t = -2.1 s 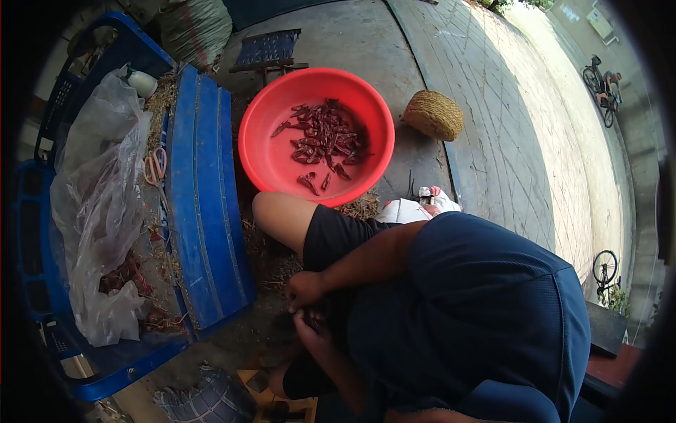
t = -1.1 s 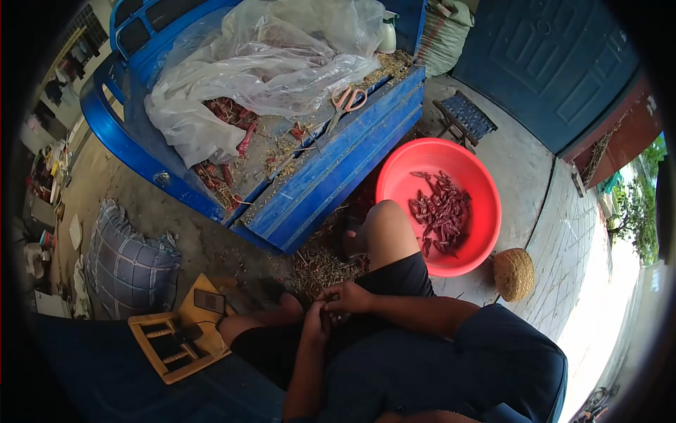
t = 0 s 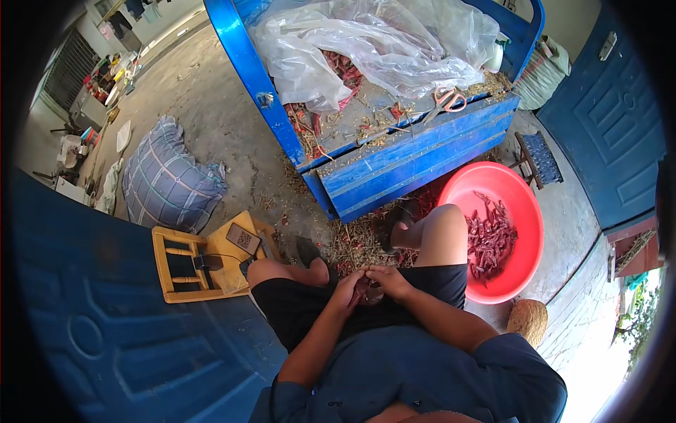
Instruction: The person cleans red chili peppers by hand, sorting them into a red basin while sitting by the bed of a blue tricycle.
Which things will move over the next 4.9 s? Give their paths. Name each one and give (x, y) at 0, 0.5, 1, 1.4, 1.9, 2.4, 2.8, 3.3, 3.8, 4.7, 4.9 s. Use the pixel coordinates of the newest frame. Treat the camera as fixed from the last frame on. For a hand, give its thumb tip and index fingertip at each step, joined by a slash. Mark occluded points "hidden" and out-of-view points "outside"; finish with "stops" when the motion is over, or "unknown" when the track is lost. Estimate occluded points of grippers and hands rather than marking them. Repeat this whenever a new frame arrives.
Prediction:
dried red chili pepper: (364, 287) hidden hidden hidden hidden hidden hidden (366, 282) (366, 285) (372, 266) (375, 261)
left hand: (361, 273)/(371, 271) (369, 276)/(379, 277) (368, 276)/(377, 278) (368, 271)/(379, 275) (370, 268)/(384, 268) (363, 269)/(373, 269) (363, 265)/(374, 265) (363, 267)/(372, 268) (363, 271)/(368, 273) (369, 266)/(369, 271) (372, 263)/(371, 269)
right hand: (369, 272)/(362, 270) (369, 286)/(364, 278) (370, 290)/(372, 282) (367, 275)/(369, 274) (373, 267)/(369, 268) (365, 288)/(363, 276) (364, 275)/(362, 269) (370, 264)/(368, 265) (369, 264)/(368, 269) (375, 252)/(378, 254) (382, 244)/(384, 248)

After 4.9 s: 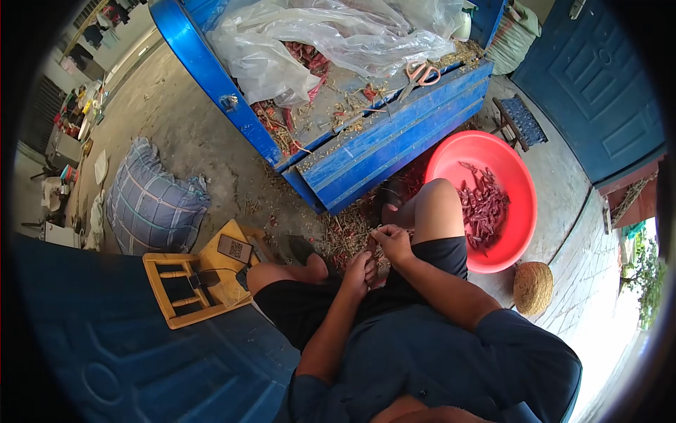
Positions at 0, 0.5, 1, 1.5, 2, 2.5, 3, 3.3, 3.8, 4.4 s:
dried red chili pepper: (371, 250) (353, 255) (360, 256) hidden hidden hidden hidden hidden hidden hidden
dried red chili pepper: (316, 88) (316, 88) (316, 88) (316, 88) (319, 85) (332, 109) hidden hidden hidden hidden
left hand: (369, 253)/(368, 259) (352, 260)/(354, 263) (361, 260)/(363, 263) (374, 261)/(375, 265) (362, 259)/(364, 264) (404, 262)/(410, 262) (410, 276)/(414, 276) (436, 293)/(439, 296) (426, 284)/(430, 284) (419, 277)/(425, 275)
right hand: (375, 231)/(378, 234) (368, 226)/(365, 223) (364, 252)/(362, 245) (490, 178)/(503, 167) (317, 105)/(312, 93) (339, 131)/(339, 119) (381, 155)/(384, 150) (432, 243)/(433, 240) (435, 256)/(438, 248) (403, 265)/(401, 267)

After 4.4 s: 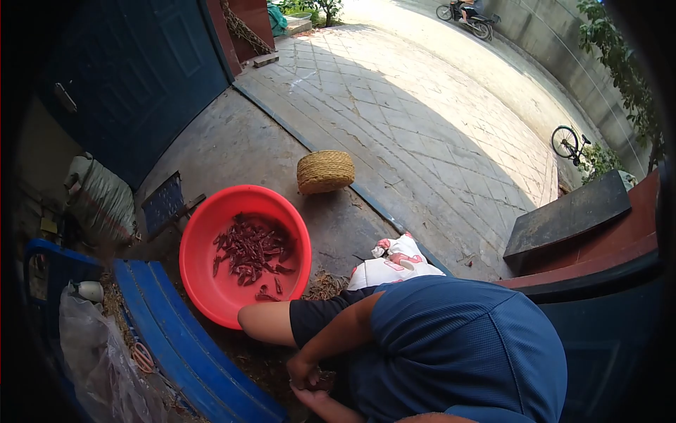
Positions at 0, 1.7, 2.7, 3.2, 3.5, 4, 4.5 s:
left hand: (309, 385)/(307, 374) (294, 385)/(297, 374) (289, 382)/(298, 377) (291, 383)/(301, 380) (291, 382)/(301, 377) (291, 382)/(300, 378) (298, 387)/(302, 381)
right hand: (304, 387)/(307, 384) (300, 385)/(300, 379) (296, 380)/(299, 374) (294, 379)/(298, 373) (294, 375)/(299, 370) (290, 369)/(297, 366) (288, 383)/(296, 385)

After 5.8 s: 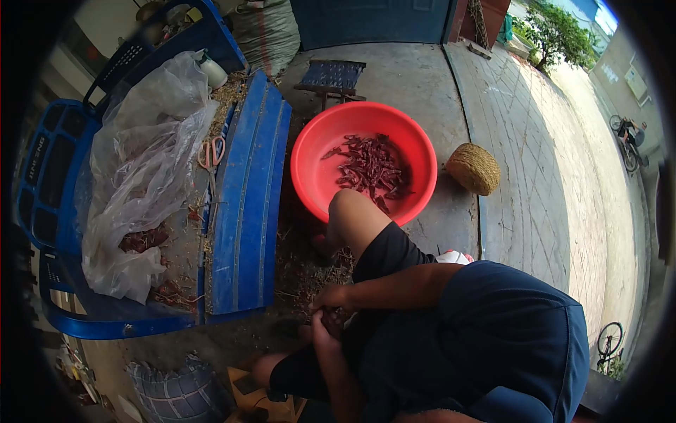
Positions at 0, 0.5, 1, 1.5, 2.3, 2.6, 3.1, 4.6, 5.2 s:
dried red chili pepper: (330, 319) (326, 309) (291, 306) (296, 303) (298, 305) (295, 304) (307, 307) hidden hidden
left hand: (316, 311)/(324, 304) (319, 306)/(324, 305) (295, 313)/(301, 310) (300, 308)/(306, 307) (305, 310)/(311, 308) (303, 308)/(309, 309) (305, 304)/(316, 308) (309, 303)/(314, 308) (301, 307)/(306, 311)
right hand: (313, 309)/(316, 313) (313, 296)/(315, 293) (281, 298)/(286, 301) (287, 293)/(291, 299) (291, 297)/(290, 303) (288, 298)/(289, 303) (291, 300)/(294, 305) (201, 231)/(199, 222) (165, 245)/(166, 237)

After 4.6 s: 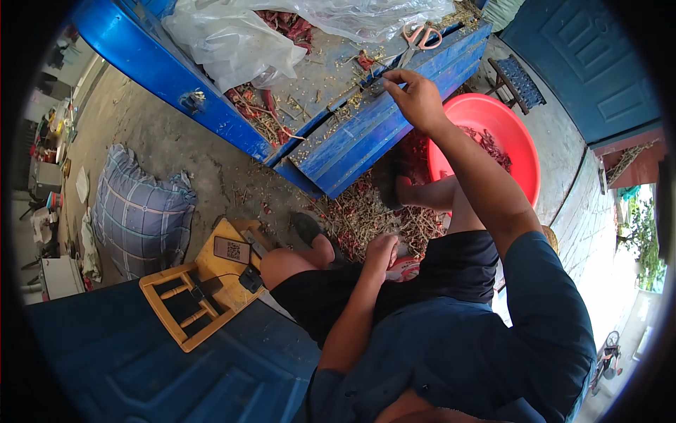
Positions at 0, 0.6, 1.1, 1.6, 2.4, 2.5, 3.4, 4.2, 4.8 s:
long dried red chili pepper: (303, 38) (295, 28) (382, 99) (458, 241) hidden hidden hidden hidden (421, 251)
left hand: (395, 238)/(396, 246) (389, 236)/(390, 243) (399, 241)/(398, 249) (416, 240)/(414, 248) (470, 278)/(468, 264) (468, 273)/(466, 261) (439, 238)/(438, 241) (418, 235)/(423, 240) (416, 230)/(421, 241)
right hand: (389, 85)/(390, 76) (307, 57)/(313, 52) (394, 122)/(393, 113) (454, 229)/(450, 231) (407, 264)/(402, 257) (407, 265)/(400, 258) (410, 235)/(411, 227) (418, 230)/(412, 232) (410, 225)/(402, 225)

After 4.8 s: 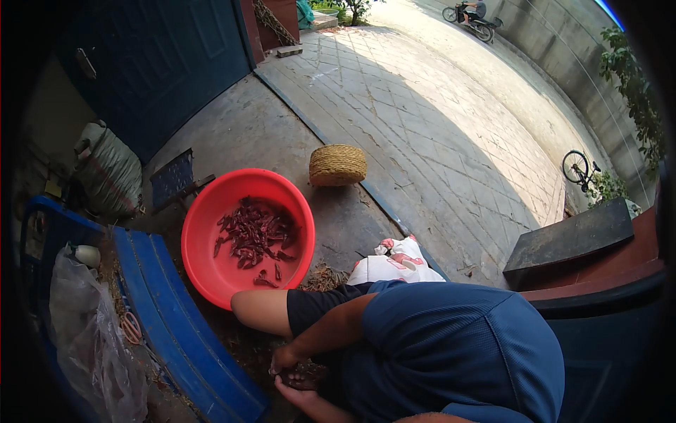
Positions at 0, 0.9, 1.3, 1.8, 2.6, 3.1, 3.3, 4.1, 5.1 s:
long dried red chili pepper: (292, 375) (298, 392) (297, 390) (295, 385) (299, 395) (254, 387) (204, 319) hidden hidden
left hand: (275, 376)/(284, 373) (282, 390)/(287, 387) (279, 388)/(284, 385) (282, 384)/(285, 379) (285, 393)/(288, 392) (279, 390)/(284, 388) (282, 387)/(287, 385) (275, 401)/(281, 400) (283, 375)/(289, 364)
right hand: (276, 372)/(277, 376) (279, 388)/(284, 390) (272, 380)/(277, 381) (273, 378)/(269, 374) (285, 390)/(282, 390) (240, 374)/(236, 372) (200, 309)/(195, 302) outside (299, 390)/(290, 390)

